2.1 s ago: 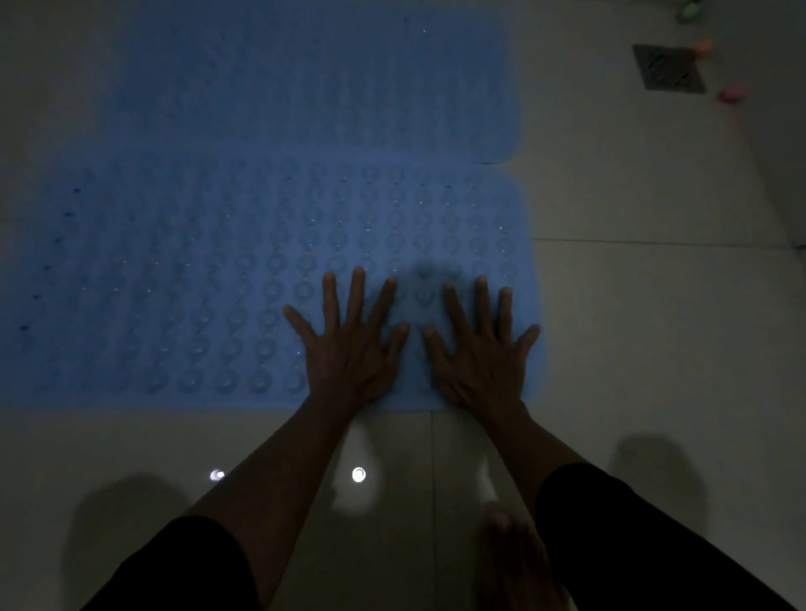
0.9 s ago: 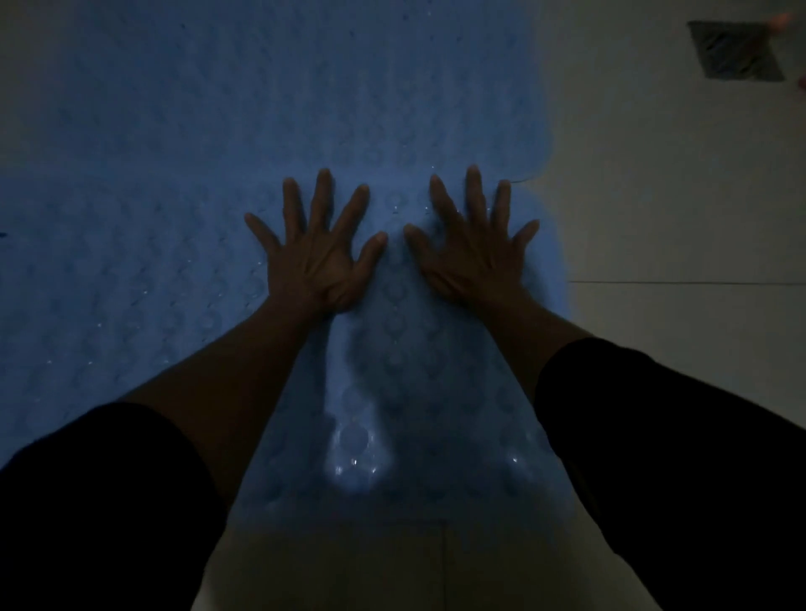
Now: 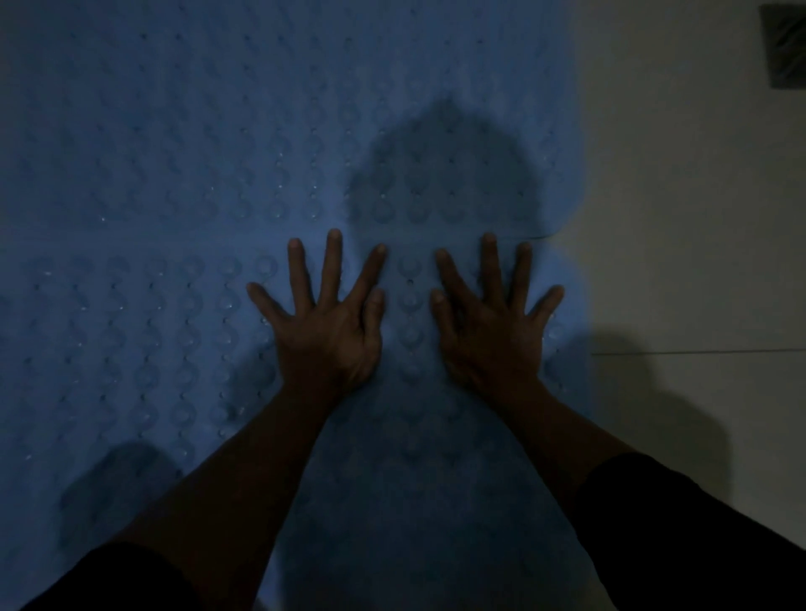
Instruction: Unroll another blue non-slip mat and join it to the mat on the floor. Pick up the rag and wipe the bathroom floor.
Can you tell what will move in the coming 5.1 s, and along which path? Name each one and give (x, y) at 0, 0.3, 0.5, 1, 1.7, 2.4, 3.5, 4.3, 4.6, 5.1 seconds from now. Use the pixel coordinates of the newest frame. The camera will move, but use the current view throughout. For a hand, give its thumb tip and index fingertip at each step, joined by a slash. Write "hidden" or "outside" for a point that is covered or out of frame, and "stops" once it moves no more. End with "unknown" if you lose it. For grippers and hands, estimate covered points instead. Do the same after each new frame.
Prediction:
left hand: (376, 292)/(372, 248) (375, 291)/(374, 244) (378, 288)/(375, 243) (360, 345)/(341, 288) (216, 419)/(185, 332) unknown
right hand: (442, 297)/(449, 252) (446, 294)/(449, 250) (446, 293)/(451, 248) (420, 321)/(438, 271) (379, 367)/(408, 279) unknown

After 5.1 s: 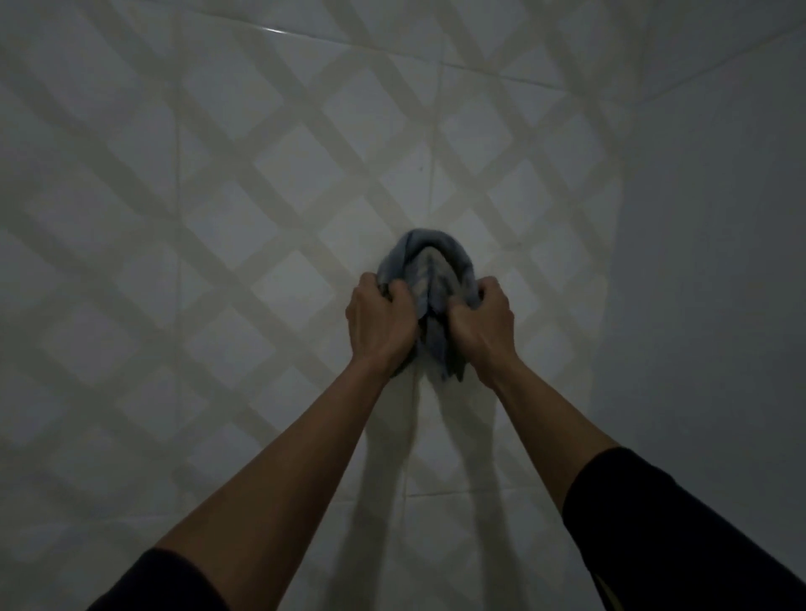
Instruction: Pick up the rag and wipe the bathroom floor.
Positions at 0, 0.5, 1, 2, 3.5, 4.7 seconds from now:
blue-grey striped rag: (428, 294) (407, 411) outside outside outside outside
left hand: (391, 278)/(390, 293) (371, 366)/(358, 379) outside outside outside outside
right hand: (453, 299)/(464, 301) (439, 392)/(452, 415) outside outside outside outside

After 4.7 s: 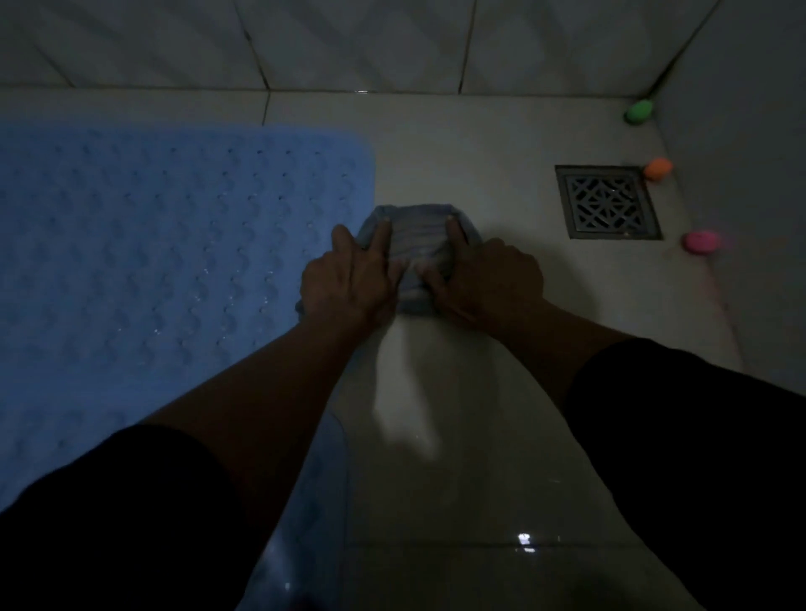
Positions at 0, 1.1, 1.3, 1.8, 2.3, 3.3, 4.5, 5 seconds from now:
blue-grey striped rag: (414, 257) (420, 520) (420, 568) outside outside outside outside outside
left hand: (403, 255)/(380, 210) (399, 527)/(367, 454) (399, 579)/(365, 500) outside outside outside outside outside
right hand: (424, 260)/(456, 205) (428, 544)/(468, 445) (428, 594)/(471, 490) outside outside outside outside outside

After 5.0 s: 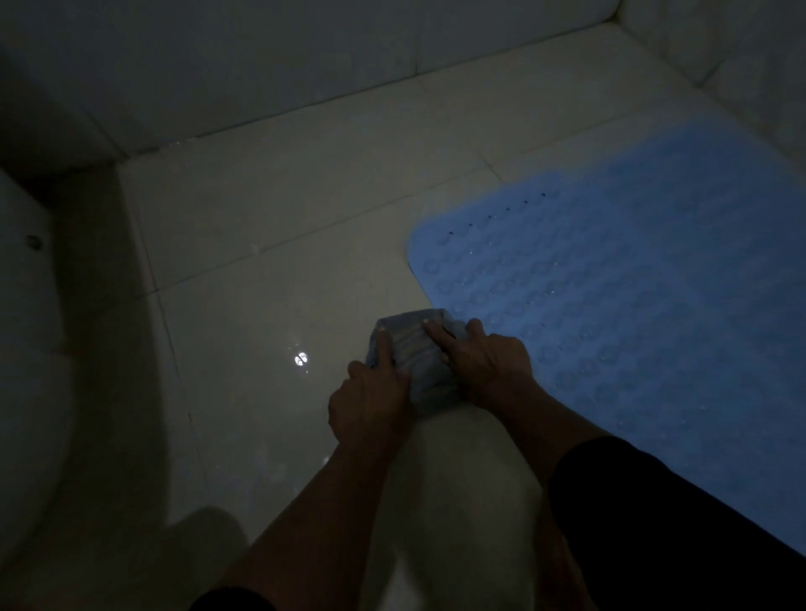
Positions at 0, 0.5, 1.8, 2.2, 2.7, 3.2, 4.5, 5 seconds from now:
blue-grey striped rag: (419, 359) (399, 281) (454, 181) (493, 166) (511, 147) (551, 145) (673, 116) (684, 112)
left hand: (411, 358)/(379, 317) (387, 279)/(358, 246) (455, 160)/(458, 137) (495, 145)/(502, 123) (501, 144)/(520, 109) (545, 141)/(565, 104) (671, 108)/(690, 75) (680, 100)/(693, 70)
right hand: (444, 351)/(428, 312) (416, 269)/(403, 246) (456, 204)/(477, 186) (498, 177)/(516, 170) (525, 151)/(550, 138) (563, 155)/(592, 137) (678, 134)/(695, 123) (694, 121)/(706, 112)

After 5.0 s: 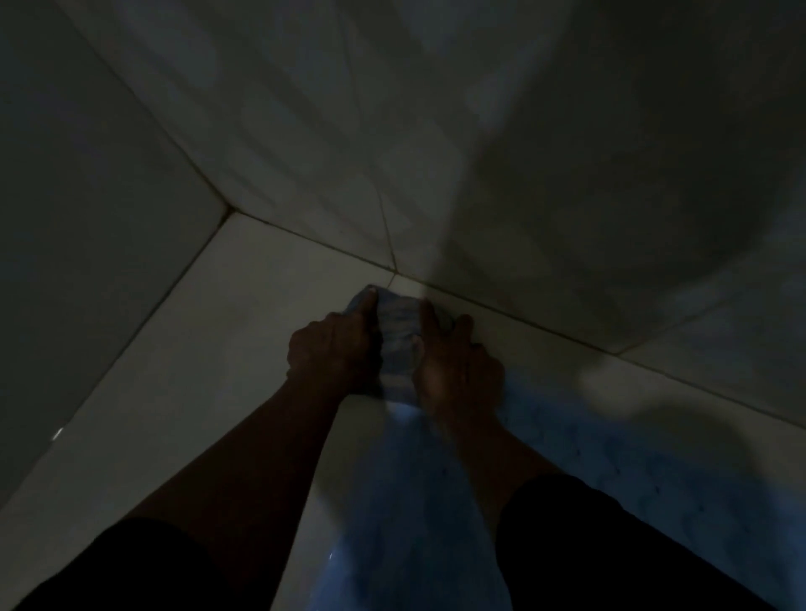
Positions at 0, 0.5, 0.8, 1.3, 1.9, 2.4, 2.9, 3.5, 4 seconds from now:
blue-grey striped rag: (397, 345) (430, 335) (454, 344) (519, 371) (605, 408) (727, 460) outside outside outside
left hand: (378, 340)/(365, 278) (408, 333)/(396, 269) (426, 340)/(420, 281) (488, 357)/(473, 313) (577, 403)/(556, 347) (693, 439)/(669, 381) outside/(804, 445) outside outside
right hand: (418, 347)/(426, 316) (456, 325)/(461, 288) (480, 341)/(488, 300) (557, 371)/(554, 325) (638, 398)/(641, 356) (774, 453)/(777, 403) outside outside outside

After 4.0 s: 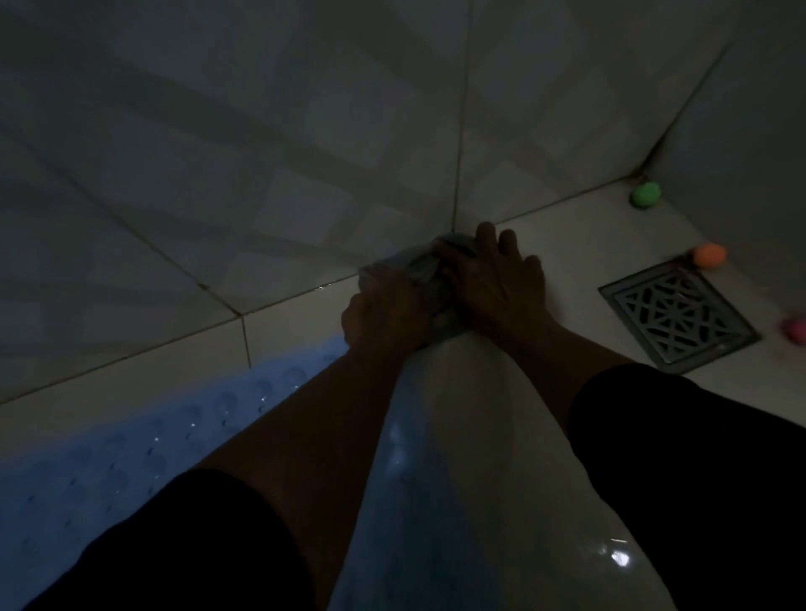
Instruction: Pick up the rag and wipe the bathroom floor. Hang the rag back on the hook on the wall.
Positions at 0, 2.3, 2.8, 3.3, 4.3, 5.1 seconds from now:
blue-grey striped rag: (432, 291) (47, 471) hidden hidden hidden hidden
left hand: (427, 292)/(375, 267) outside/(56, 417) unknown
right hand: (444, 267)/(442, 236) (12, 403)/(81, 396) unknown

